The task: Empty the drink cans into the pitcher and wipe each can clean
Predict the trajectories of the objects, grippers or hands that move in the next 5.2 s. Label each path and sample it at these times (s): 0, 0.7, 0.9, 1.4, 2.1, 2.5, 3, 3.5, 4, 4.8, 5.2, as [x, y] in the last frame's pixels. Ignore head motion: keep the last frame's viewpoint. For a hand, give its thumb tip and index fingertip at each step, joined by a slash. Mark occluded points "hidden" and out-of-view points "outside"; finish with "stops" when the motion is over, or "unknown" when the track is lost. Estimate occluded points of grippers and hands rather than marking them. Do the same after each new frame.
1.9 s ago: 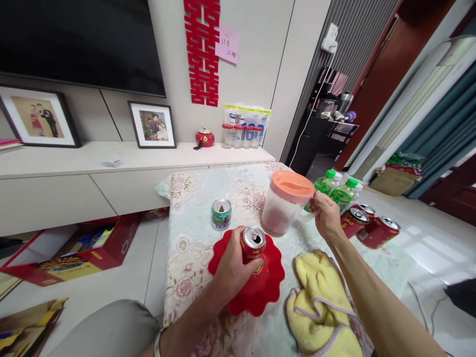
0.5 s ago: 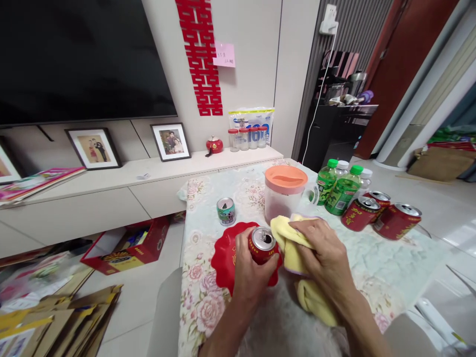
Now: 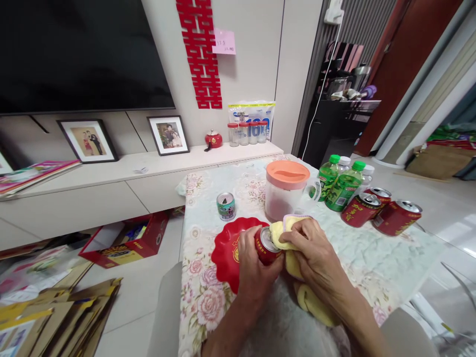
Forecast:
yellow towel: [301, 266] [308, 259] [307, 269] [297, 271] [302, 279] [303, 282] [298, 279] [307, 298] [305, 289] [307, 307] [306, 292]
right hand: [292, 240]/[279, 243] [301, 237]/[288, 231] [315, 238]/[295, 228] [294, 254]/[279, 257] [291, 235]/[277, 222] [287, 233]/[278, 223] [290, 239]/[281, 223] [282, 238]/[271, 236] [294, 245]/[283, 227] [284, 244]/[274, 247] [295, 241]/[282, 228]

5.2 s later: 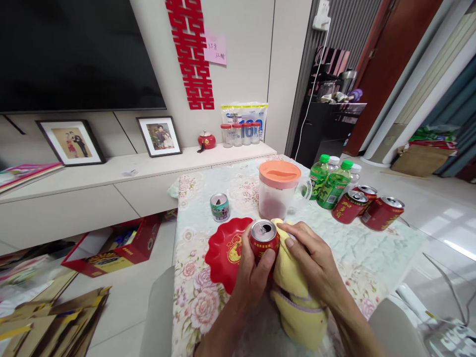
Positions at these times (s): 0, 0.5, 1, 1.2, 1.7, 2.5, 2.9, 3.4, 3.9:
yellow towel: [297, 287] [298, 295] [300, 300] [299, 291] [297, 296] [299, 289] [297, 294] [299, 297] [297, 292]
right hand: [287, 238]/[275, 227] [281, 249]/[274, 249] [283, 248]/[278, 247] [287, 247]/[283, 234] [281, 249]/[277, 248] [289, 241]/[285, 225] [281, 247]/[278, 246] [286, 246]/[281, 244] [286, 245]/[281, 241]

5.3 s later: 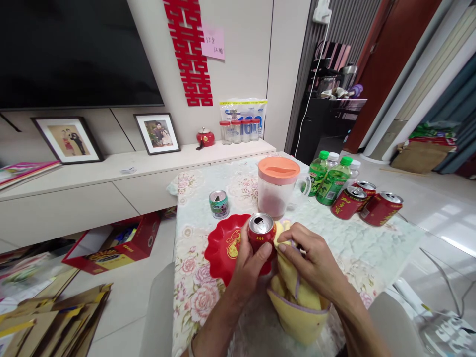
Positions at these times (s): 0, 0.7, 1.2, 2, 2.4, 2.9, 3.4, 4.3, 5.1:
yellow towel: [297, 290] [298, 287] [296, 292] [303, 280] [295, 283] [298, 290] [299, 285] [297, 295] [295, 289]
left hand: [267, 242]/[258, 220] [274, 246]/[259, 225] [269, 243]/[255, 222] [268, 241]/[254, 222] [269, 241]/[257, 221] [259, 237]/[252, 221] [266, 242]/[254, 221] [257, 237]/[246, 221] [261, 238]/[250, 219]
right hand: [282, 242]/[280, 248] [286, 238]/[282, 236] [279, 245]/[277, 246] [312, 231]/[311, 226] [285, 233]/[277, 232] [280, 240]/[278, 249] [284, 233]/[283, 231] [282, 244]/[272, 240] [285, 243]/[273, 237]

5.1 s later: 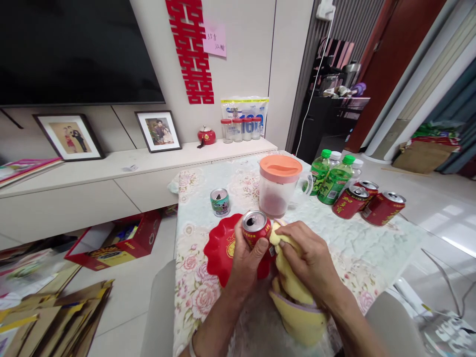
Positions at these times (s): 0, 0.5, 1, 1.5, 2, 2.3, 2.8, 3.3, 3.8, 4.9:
red drink can: [257, 231] [254, 229] [264, 232] [254, 228] [261, 232] [266, 237] [260, 233] [261, 231] [265, 235] [267, 236]
left hand: [263, 237]/[251, 218] [261, 235]/[246, 217] [269, 239]/[258, 217] [258, 232]/[249, 216] [272, 241]/[260, 221] [280, 249]/[262, 223] [270, 241]/[257, 221] [270, 239]/[256, 220] [279, 248]/[259, 221] [283, 252]/[262, 219]
right hand: [286, 241]/[275, 235] [287, 243]/[275, 239] [286, 232]/[283, 227] [277, 246]/[273, 246] [282, 236]/[281, 237] [286, 234]/[287, 234] [281, 236]/[280, 241] [283, 235]/[280, 239] [286, 235]/[285, 233] [290, 233]/[292, 231]

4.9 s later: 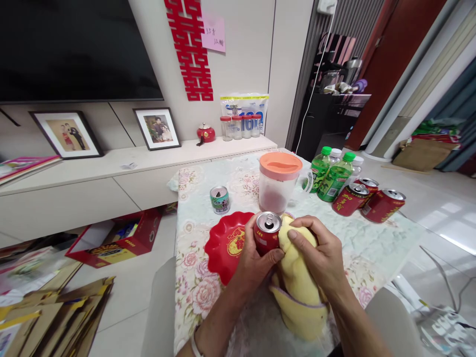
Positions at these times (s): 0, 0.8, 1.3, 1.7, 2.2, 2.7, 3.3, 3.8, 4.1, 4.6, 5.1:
red drink can: [267, 233] [260, 228] [267, 233] [258, 228] [263, 228] [264, 232] [258, 228] [266, 232] [261, 229] [261, 227] [267, 232]
yellow towel: [299, 279] [301, 290] [299, 279] [300, 288] [300, 286] [299, 281] [300, 289] [298, 279] [299, 284] [301, 289] [298, 278]
left hand: [283, 249]/[262, 217] [262, 233]/[254, 215] [279, 245]/[260, 218] [266, 235]/[256, 216] [271, 238]/[259, 216] [280, 247]/[262, 217] [270, 238]/[254, 217] [277, 241]/[261, 213] [268, 237]/[254, 214] [269, 238]/[253, 212] [280, 244]/[260, 214]
right hand: [290, 230]/[292, 228] [285, 243]/[281, 242] [290, 231]/[291, 231] [282, 242]/[279, 241] [282, 235]/[282, 237] [285, 235]/[286, 232] [285, 244]/[283, 243] [289, 232]/[291, 229] [282, 239]/[282, 238] [285, 242]/[282, 243] [290, 232]/[292, 229]

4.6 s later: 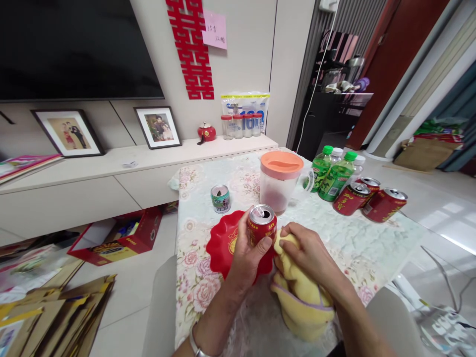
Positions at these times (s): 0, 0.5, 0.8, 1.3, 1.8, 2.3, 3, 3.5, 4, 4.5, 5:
yellow towel: [301, 288] [299, 277] [301, 280] [301, 289] [300, 278] [300, 284] [300, 277] [300, 283] [301, 285] [299, 278] [301, 290]
left hand: [270, 237]/[254, 211] [281, 243]/[261, 213] [276, 241]/[262, 215] [270, 235]/[258, 216] [282, 247]/[263, 218] [266, 234]/[255, 213] [279, 245]/[263, 217] [271, 236]/[258, 214] [271, 237]/[259, 214] [280, 246]/[264, 214] [266, 233]/[253, 214]
right hand: [286, 241]/[283, 242] [291, 231]/[293, 228] [284, 236]/[285, 235] [288, 247]/[284, 245] [291, 231]/[293, 230] [282, 239]/[283, 238] [292, 230]/[294, 230] [282, 238]/[282, 238] [283, 239]/[284, 240] [286, 233]/[287, 229] [287, 247]/[282, 245]

